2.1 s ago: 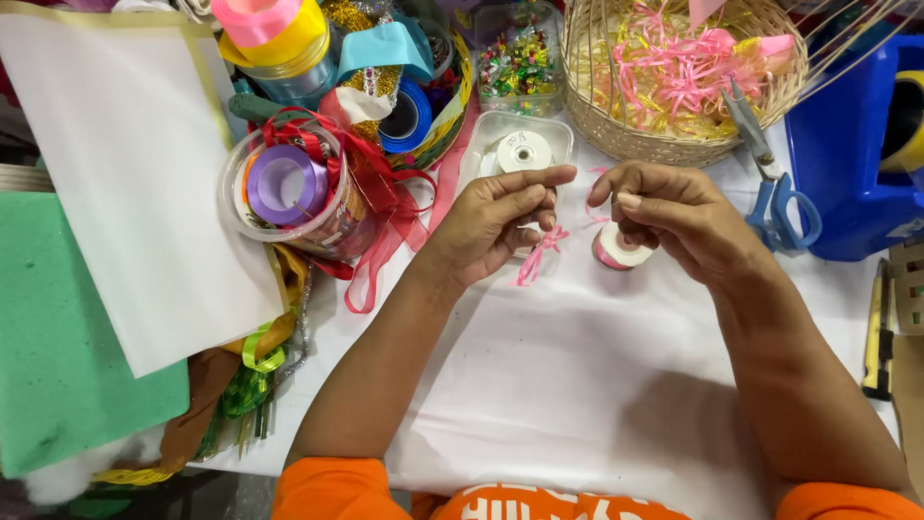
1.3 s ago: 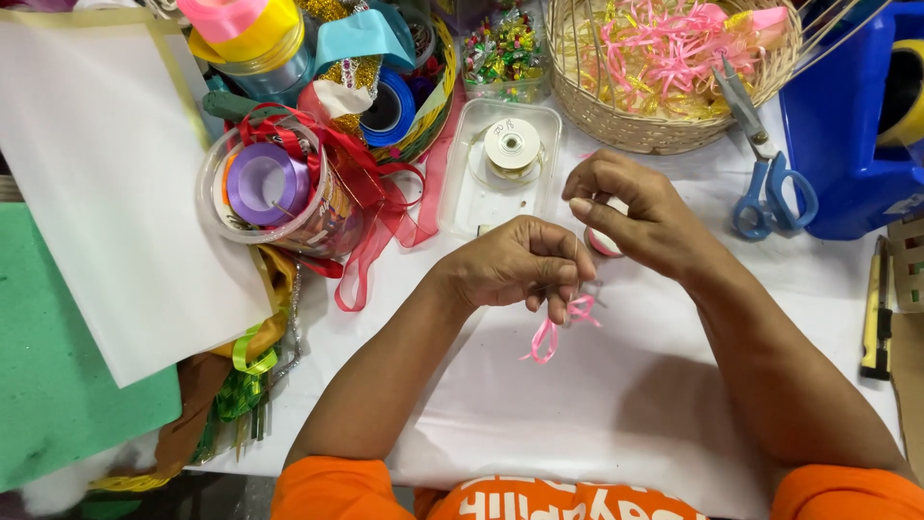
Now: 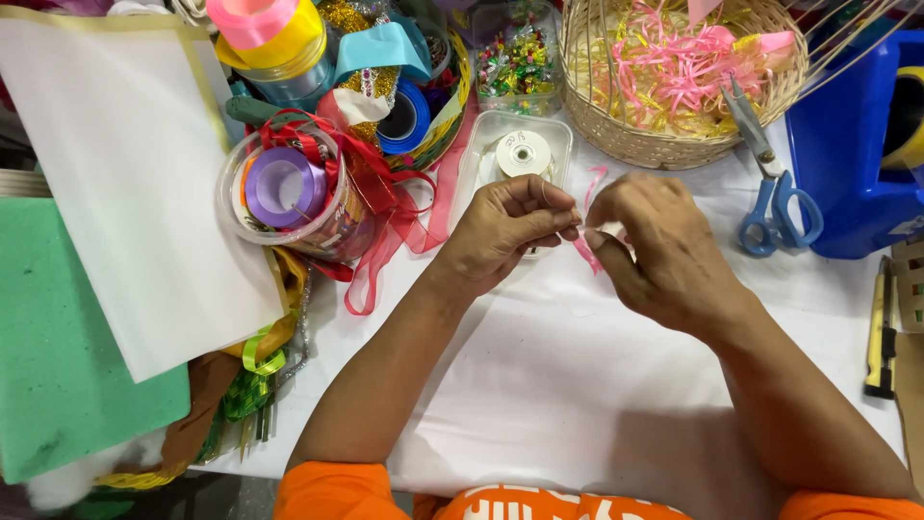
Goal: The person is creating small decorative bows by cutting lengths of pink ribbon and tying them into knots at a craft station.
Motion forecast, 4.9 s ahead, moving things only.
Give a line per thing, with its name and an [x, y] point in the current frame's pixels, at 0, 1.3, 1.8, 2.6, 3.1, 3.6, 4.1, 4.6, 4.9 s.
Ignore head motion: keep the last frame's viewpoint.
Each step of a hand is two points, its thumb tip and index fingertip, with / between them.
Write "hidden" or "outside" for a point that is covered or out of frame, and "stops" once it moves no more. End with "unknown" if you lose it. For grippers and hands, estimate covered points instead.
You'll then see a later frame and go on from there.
small pink ribbon bow with thin thread: [586, 250] [582, 246] [587, 240] [559, 225] [584, 249] [603, 242] [597, 208] [582, 182] [579, 183]
left hand: [569, 215]/[571, 201] [568, 198]/[574, 193] [565, 193]/[574, 181] [534, 175]/[549, 176] [542, 191]/[547, 187] [624, 267]/[580, 242] [589, 223]/[594, 212] [558, 187]/[564, 172] [551, 179]/[550, 175]
right hand: [594, 233]/[596, 223] [580, 214]/[577, 222] [641, 200]/[629, 198] [619, 213]/[607, 211] [637, 206]/[618, 204] [649, 203]/[630, 200] [668, 212]/[642, 211] [614, 208]/[601, 207] [616, 206]/[601, 212]

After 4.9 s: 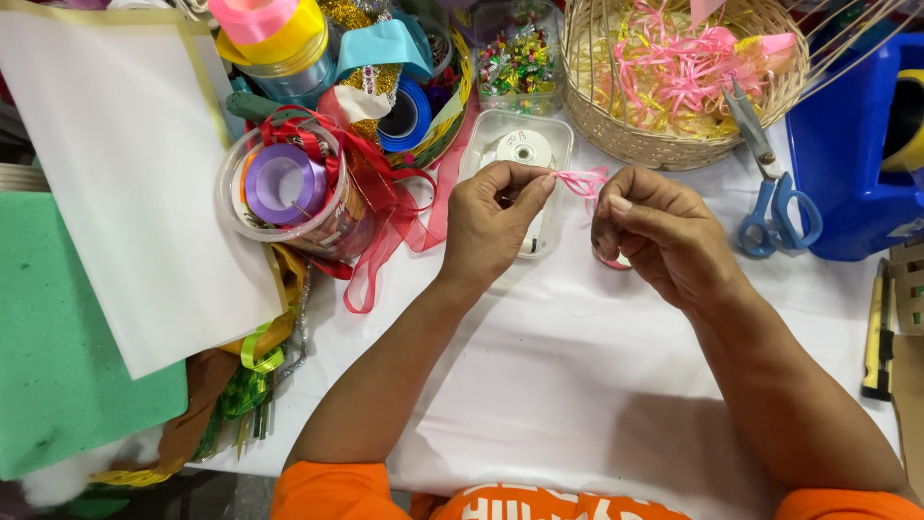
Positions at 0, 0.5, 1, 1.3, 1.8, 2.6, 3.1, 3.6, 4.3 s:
small pink ribbon bow with thin thread: [579, 182] [585, 185] [579, 274] [559, 219] [600, 254] [590, 200] [589, 275] [589, 194] [596, 216]
left hand: [551, 178]/[550, 174] [553, 175]/[555, 174] [567, 242]/[568, 241] [545, 202]/[542, 206] [577, 225]/[581, 227] [560, 193]/[564, 191] [568, 247]/[569, 240] [565, 193]/[567, 191] [566, 201]/[574, 186]
right hand: [616, 206]/[601, 212] [583, 222]/[564, 222] [600, 219]/[607, 236] [572, 233]/[573, 256] [595, 207]/[592, 226] [569, 234]/[561, 254] [596, 211]/[600, 235] [567, 224]/[567, 238] [589, 210]/[580, 226]

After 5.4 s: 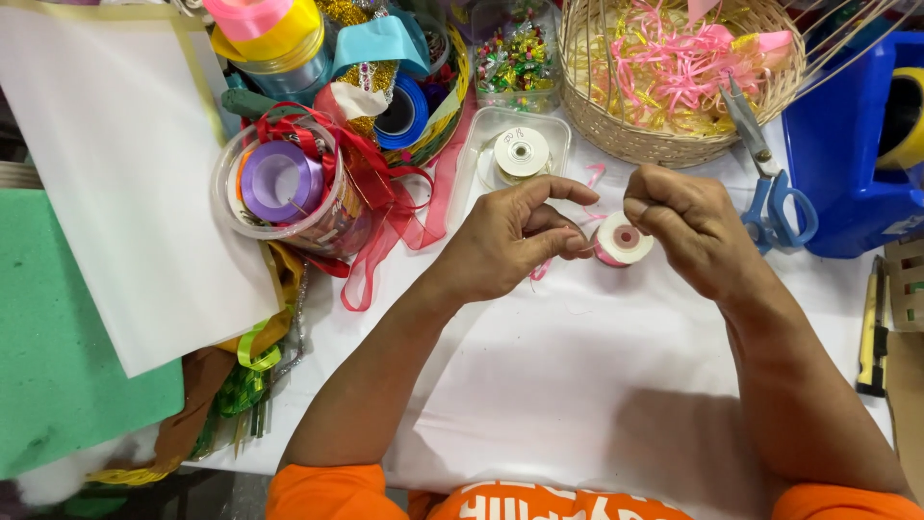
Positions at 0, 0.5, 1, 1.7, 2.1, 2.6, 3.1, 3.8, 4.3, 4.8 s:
small pink ribbon bow with thin thread: [541, 267] [537, 253] [538, 248] [521, 208] [536, 192] [570, 207] [556, 246] [511, 218] [543, 211] [561, 180]
left hand: [581, 243]/[592, 207] [567, 222]/[572, 212] [571, 218]/[584, 206] [537, 168]/[546, 156] [553, 151]/[566, 135] [592, 183]/[595, 137] [600, 232]/[619, 226] [552, 184]/[561, 181] [569, 175]/[581, 172] [563, 152]/[566, 134]
right hand: [633, 204]/[638, 228] [632, 196]/[643, 222] [612, 200]/[618, 218] [600, 205]/[588, 217] [601, 180]/[597, 196] [640, 156]/[653, 181] [600, 157]/[603, 170] [578, 185]/[574, 162] [609, 175]/[610, 182] [603, 183]/[608, 151]

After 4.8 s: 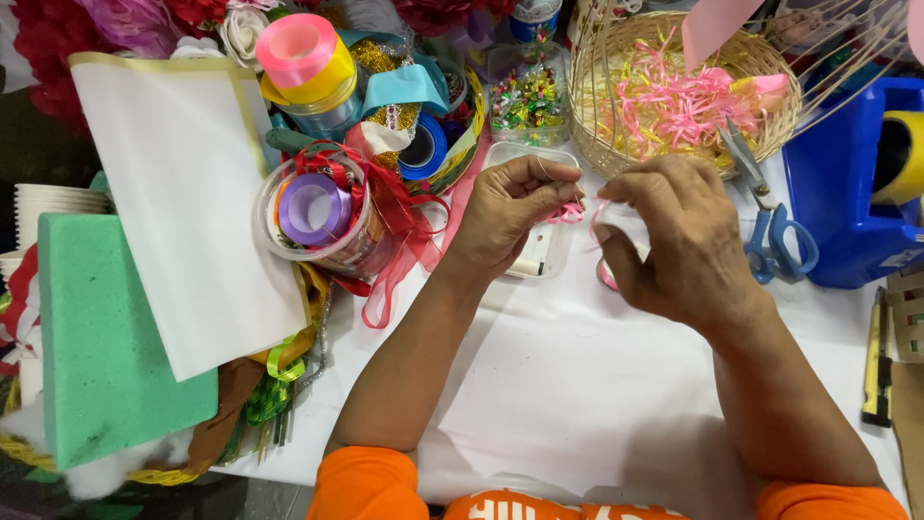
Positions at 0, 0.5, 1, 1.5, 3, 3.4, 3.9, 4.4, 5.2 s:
small pink ribbon bow with thin thread: [567, 212] [559, 217] [552, 214] [585, 231] [573, 226] [562, 250] [578, 278] [582, 258] [575, 231]
left hand: [569, 188]/[572, 172] [555, 175]/[562, 163] [565, 178]/[561, 179] [584, 194]/[588, 189] [561, 172]/[573, 170] [575, 195]/[587, 192] [583, 243]/[588, 247] [582, 219]/[596, 220] [568, 185]/[584, 194]
right hand: [603, 219]/[606, 191] [573, 227]/[572, 233] [615, 194]/[603, 189] [589, 203]/[588, 201] [637, 194]/[623, 190] [616, 197]/[614, 197] [596, 212]/[593, 219] [600, 202]/[596, 196] [579, 189]/[571, 181]

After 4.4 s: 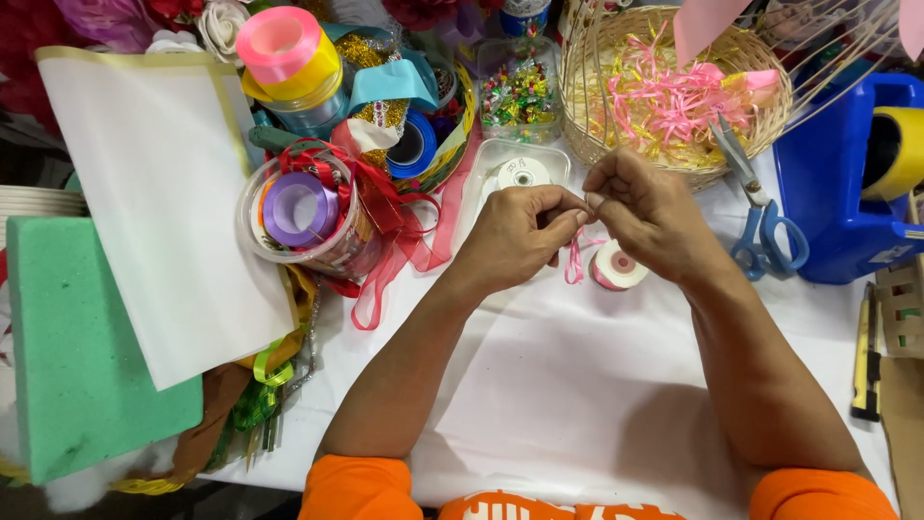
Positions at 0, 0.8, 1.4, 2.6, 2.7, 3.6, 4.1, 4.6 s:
small pink ribbon bow with thin thread: [576, 256] [569, 229] [568, 237] [574, 232] [572, 232] [571, 243] [583, 246] [593, 206]
left hand: [576, 217]/[590, 218] [562, 182]/[578, 190] [568, 199]/[581, 191] [563, 197]/[573, 200] [563, 198]/[572, 201] [581, 199]/[587, 186] [594, 203]/[602, 182] [556, 167]/[564, 160]
right hand: [594, 199]/[589, 193] [573, 186]/[564, 178] [595, 175]/[596, 184] [587, 198]/[585, 201] [592, 196]/[593, 204] [608, 209]/[610, 220] [609, 196]/[603, 201] [616, 178]/[613, 192]

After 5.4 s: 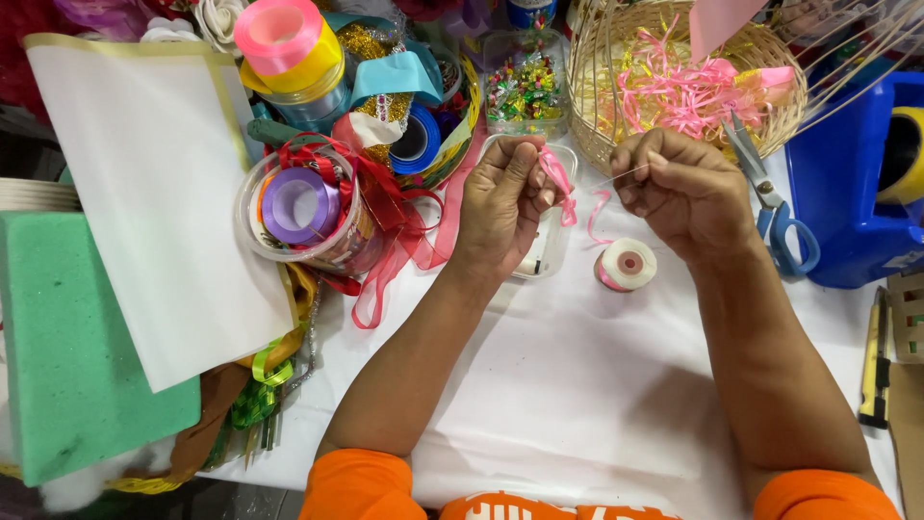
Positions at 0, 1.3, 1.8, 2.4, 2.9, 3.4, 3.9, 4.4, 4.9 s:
small pink ribbon bow with thin thread: [556, 179] [563, 302] [567, 268] [593, 251] [591, 237] [583, 226] [578, 214] [589, 220] [575, 205]
left hand: [527, 149]/[537, 140] [608, 235]/[620, 227] [579, 196]/[588, 190] [594, 203]/[585, 193] [592, 199]/[586, 185] [573, 187]/[576, 179] [565, 171]/[569, 162] [582, 178]/[588, 166] [577, 172]/[589, 160]
right hand: [656, 161]/[647, 174] [638, 174]/[634, 190] [608, 203]/[604, 196] [617, 203]/[621, 215] [595, 210]/[584, 188] [597, 210]/[603, 213] [603, 187]/[609, 185] [600, 180]/[598, 194] [648, 188]/[639, 189]

